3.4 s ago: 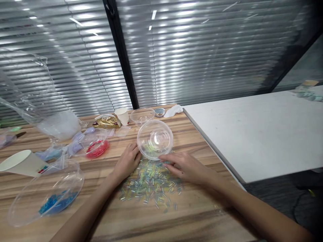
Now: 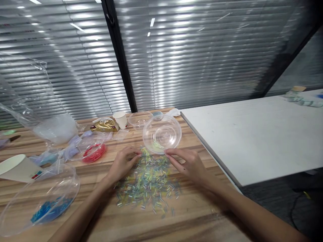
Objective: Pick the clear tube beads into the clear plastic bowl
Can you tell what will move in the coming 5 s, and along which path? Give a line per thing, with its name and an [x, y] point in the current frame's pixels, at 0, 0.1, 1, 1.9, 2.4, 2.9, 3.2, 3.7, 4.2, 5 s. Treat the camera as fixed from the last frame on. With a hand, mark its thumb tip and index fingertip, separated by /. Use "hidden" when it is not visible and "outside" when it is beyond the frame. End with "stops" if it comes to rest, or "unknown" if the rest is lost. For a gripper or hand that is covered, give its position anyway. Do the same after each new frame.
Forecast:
clear plastic bowl with pale tube beads: [162, 134] [162, 134] [161, 136] [160, 138] [161, 138] [162, 137] [157, 141] [150, 149] [162, 136] [159, 138]
left hand: [141, 155]/[142, 155] [141, 154]/[142, 155] [146, 162]/[151, 160] [148, 167]/[151, 165] [147, 165]/[149, 167] [142, 152]/[140, 156] [137, 147]/[136, 151] [144, 154]/[143, 142] [145, 160]/[148, 161] [145, 167]/[146, 168]
right hand: [170, 156]/[166, 154] [170, 156]/[165, 154] [169, 156]/[164, 155] [168, 157]/[164, 156] [168, 157]/[163, 155] [168, 156]/[164, 154] [165, 162]/[161, 160] [161, 172]/[158, 171] [168, 157]/[164, 155] [166, 159]/[163, 157]

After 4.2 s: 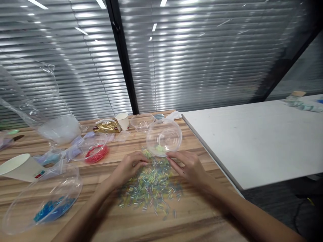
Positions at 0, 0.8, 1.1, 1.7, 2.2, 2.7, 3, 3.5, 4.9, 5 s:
clear plastic bowl with pale tube beads: [164, 138] [161, 140] [160, 141] [160, 142] [158, 144] [158, 142] stops
left hand: [147, 162]/[150, 163] [147, 168]/[148, 169] [146, 169]/[147, 170] [145, 166]/[145, 170] [141, 155]/[142, 158] [144, 158]/[146, 159] [146, 172]/[147, 173] [143, 171]/[145, 173] [145, 172]/[148, 175] [145, 173]/[147, 175]
right hand: [170, 159]/[166, 157] [168, 161]/[165, 159] stops

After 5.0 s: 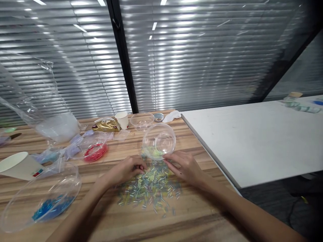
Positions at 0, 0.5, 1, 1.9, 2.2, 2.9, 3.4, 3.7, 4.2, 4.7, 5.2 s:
clear plastic bowl with pale tube beads: [159, 141] [158, 141] [160, 141] [155, 145] [153, 148] [160, 140] [158, 142] [159, 141] [159, 141] [158, 142] [157, 143]
left hand: [145, 171]/[147, 173] [145, 172]/[145, 174] [140, 168]/[143, 171] [144, 155]/[146, 153] [144, 156]/[147, 154] [146, 168]/[148, 170] [145, 173]/[147, 174] [146, 172]/[147, 174] [143, 168]/[145, 171] [143, 158]/[145, 159] [143, 157]/[146, 158]
right hand: [167, 161]/[163, 159] [166, 161]/[163, 160] [168, 161]/[163, 159] [166, 166]/[161, 165] [164, 169]/[160, 169] [168, 162]/[164, 160] stops

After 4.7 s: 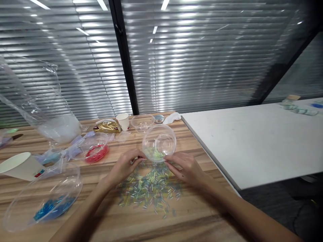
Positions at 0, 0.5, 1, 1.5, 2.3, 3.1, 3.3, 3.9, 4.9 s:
clear plastic bowl with pale tube beads: [159, 143] [158, 145] [157, 146] [158, 146] [157, 145] [156, 146] stops

